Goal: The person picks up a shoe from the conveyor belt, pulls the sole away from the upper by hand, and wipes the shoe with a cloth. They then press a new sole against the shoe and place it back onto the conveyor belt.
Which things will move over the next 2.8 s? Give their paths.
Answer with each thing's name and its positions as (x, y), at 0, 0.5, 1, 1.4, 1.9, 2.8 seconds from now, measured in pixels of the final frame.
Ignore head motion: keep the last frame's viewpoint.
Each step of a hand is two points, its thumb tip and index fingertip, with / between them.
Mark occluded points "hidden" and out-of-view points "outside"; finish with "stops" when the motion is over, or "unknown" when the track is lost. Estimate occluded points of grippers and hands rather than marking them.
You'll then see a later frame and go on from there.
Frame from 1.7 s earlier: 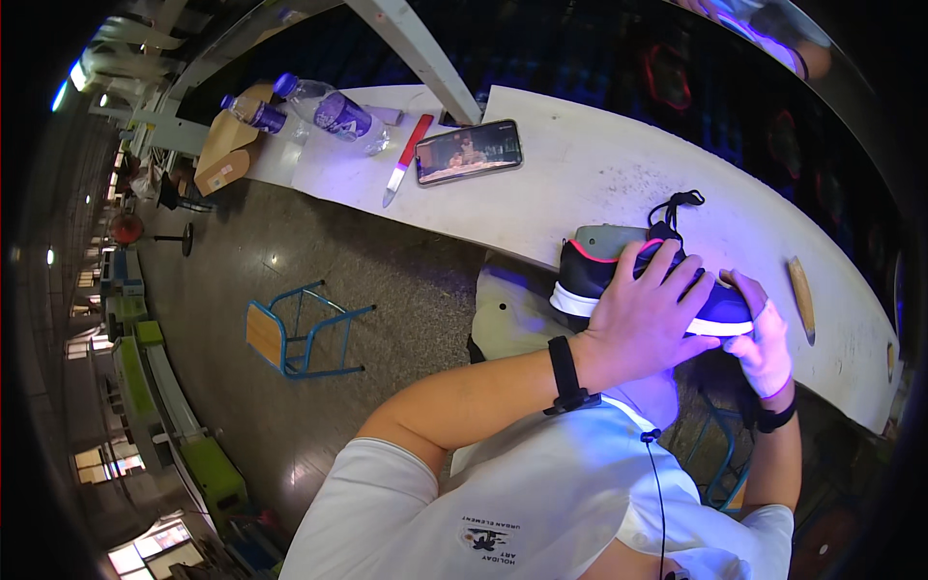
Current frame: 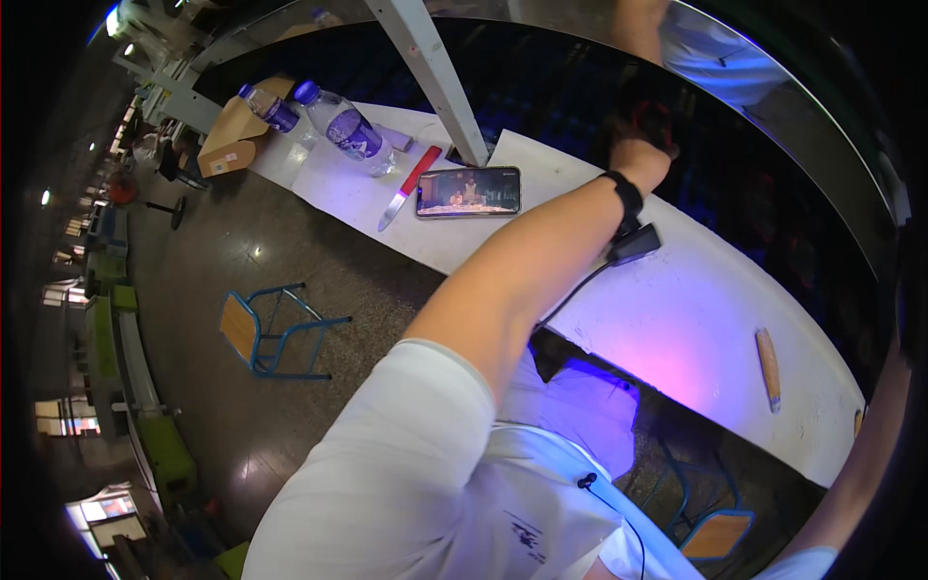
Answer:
black shoe upper with pink trim: (650, 122) (704, 239) (650, 270) (711, 345) (720, 435) (687, 418)
black and white shoe sole: hidden hidden (809, 420) (757, 432) (680, 454) (593, 446)
left hand: (672, 148)/(624, 116) (679, 217)/(696, 225) (715, 300)/(694, 270) (720, 367)/(731, 304) (643, 473)/(645, 439) (570, 428)/(585, 398)

